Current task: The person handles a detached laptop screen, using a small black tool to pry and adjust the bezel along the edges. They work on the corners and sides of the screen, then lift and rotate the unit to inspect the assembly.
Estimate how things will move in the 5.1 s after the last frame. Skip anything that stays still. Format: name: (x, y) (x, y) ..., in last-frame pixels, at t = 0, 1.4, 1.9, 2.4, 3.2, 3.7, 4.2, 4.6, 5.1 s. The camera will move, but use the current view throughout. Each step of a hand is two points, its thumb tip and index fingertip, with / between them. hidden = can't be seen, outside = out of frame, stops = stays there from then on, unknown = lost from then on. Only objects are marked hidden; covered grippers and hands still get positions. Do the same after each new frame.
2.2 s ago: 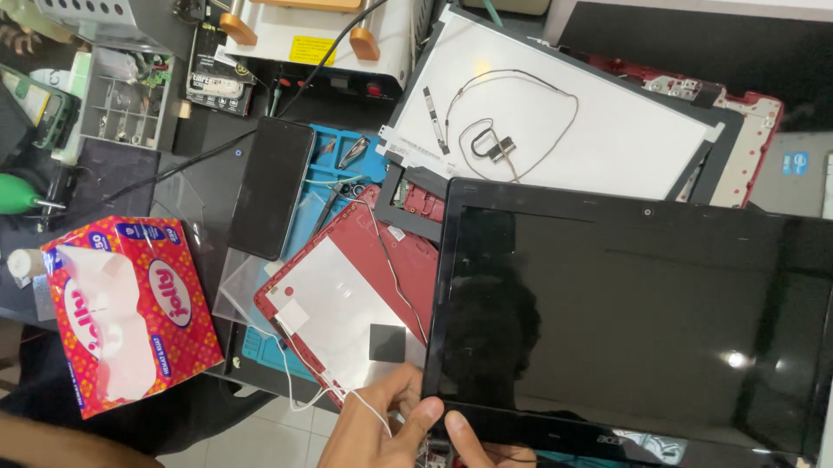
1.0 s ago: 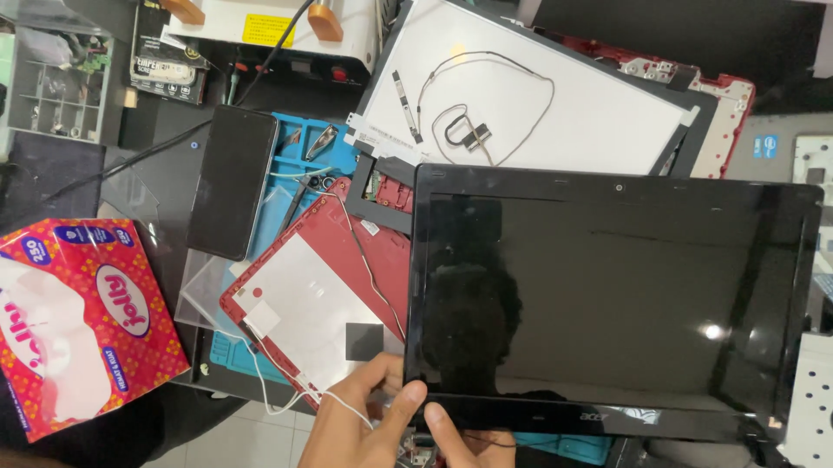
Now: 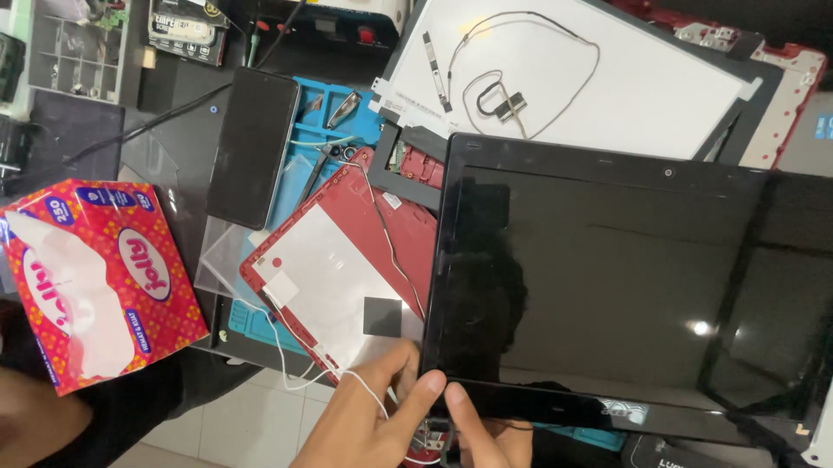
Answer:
black Acer laptop screen assembly: (638, 289) (637, 294) (582, 299) (651, 318) (649, 322) (652, 325) (655, 332) (659, 335) (644, 327)
left hand: (438, 378)/(407, 400) (420, 392)/(421, 409) (465, 385)/(468, 372) (450, 367)/(445, 379) (436, 369)/(438, 385) (435, 365)/(439, 377) (437, 344)/(444, 362) (446, 343)/(453, 362) (437, 344)/(459, 338)
right hand: (456, 392)/(462, 372) (473, 410)/(501, 371) unknown

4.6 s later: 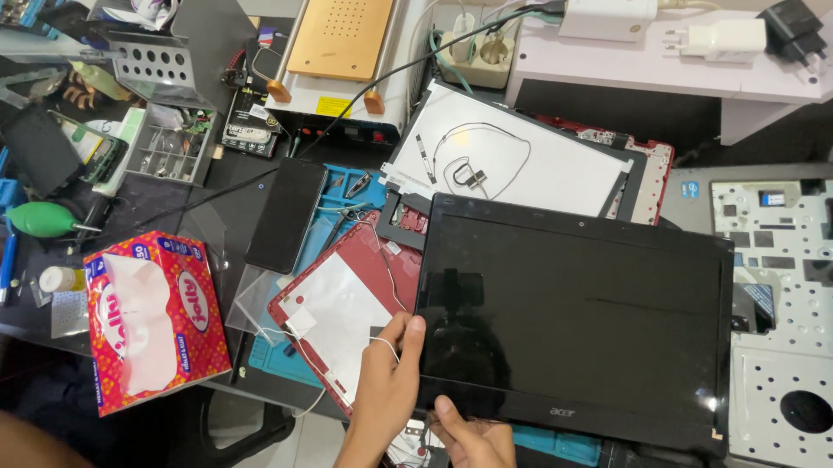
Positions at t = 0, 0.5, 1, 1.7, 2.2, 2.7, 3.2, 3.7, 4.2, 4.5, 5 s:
black Acer laptop screen assembly: (573, 321) (562, 316) (481, 283) (460, 282) (465, 289) (493, 293) (486, 297) (483, 298) (485, 302) (495, 316) (475, 326)
left hand: (416, 320)/(423, 345) (409, 319)/(428, 325) (332, 311)/(353, 325) (307, 307)/(319, 292) (308, 306)/(324, 294) (324, 307)/(348, 301) (318, 297)/(329, 332) (325, 296)/(329, 332) (324, 292)/(333, 315) (316, 300)/(327, 326) (300, 307)/(323, 294)
right hand: (444, 399)/(461, 373) (445, 410)/(460, 376) (587, 383)/(585, 358) (683, 381)/(635, 350) (633, 341)/(612, 332) (650, 309)/(630, 301) (657, 305)/(641, 310) (667, 299)/(648, 293) (645, 297)/(640, 304) (685, 288)/(669, 277) (764, 331)/(708, 327)

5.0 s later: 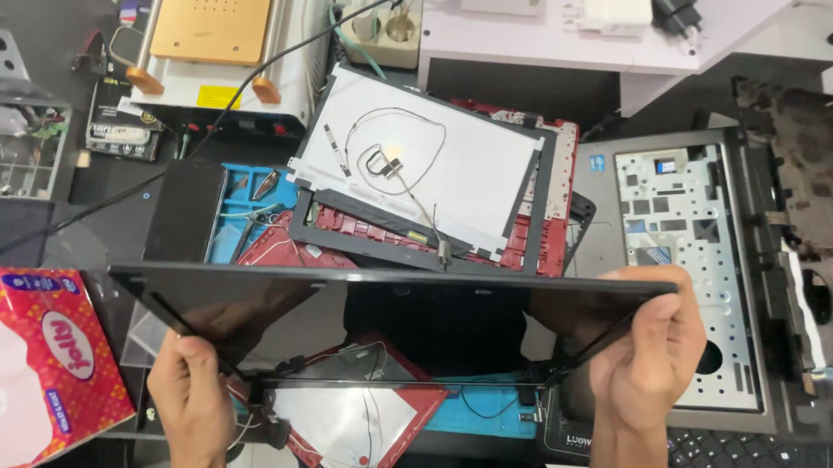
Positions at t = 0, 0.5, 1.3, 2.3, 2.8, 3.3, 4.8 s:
black Acer laptop screen assembly: (397, 328) (403, 338) (418, 321) (385, 320) (409, 278) (437, 270) (443, 270)
left hand: (189, 335)/(224, 311) (129, 348)/(176, 325) (133, 309)/(142, 291) (213, 302)/(180, 282) (249, 293)/(245, 275) (290, 272)/(279, 255) (289, 265)/(282, 255)
right hand: (675, 296)/(625, 294) (712, 333)/(642, 317) (639, 309)/(646, 301) (459, 289)/(477, 261) (447, 209)/(448, 171) (466, 190)/(465, 165) (478, 191)/(481, 167)

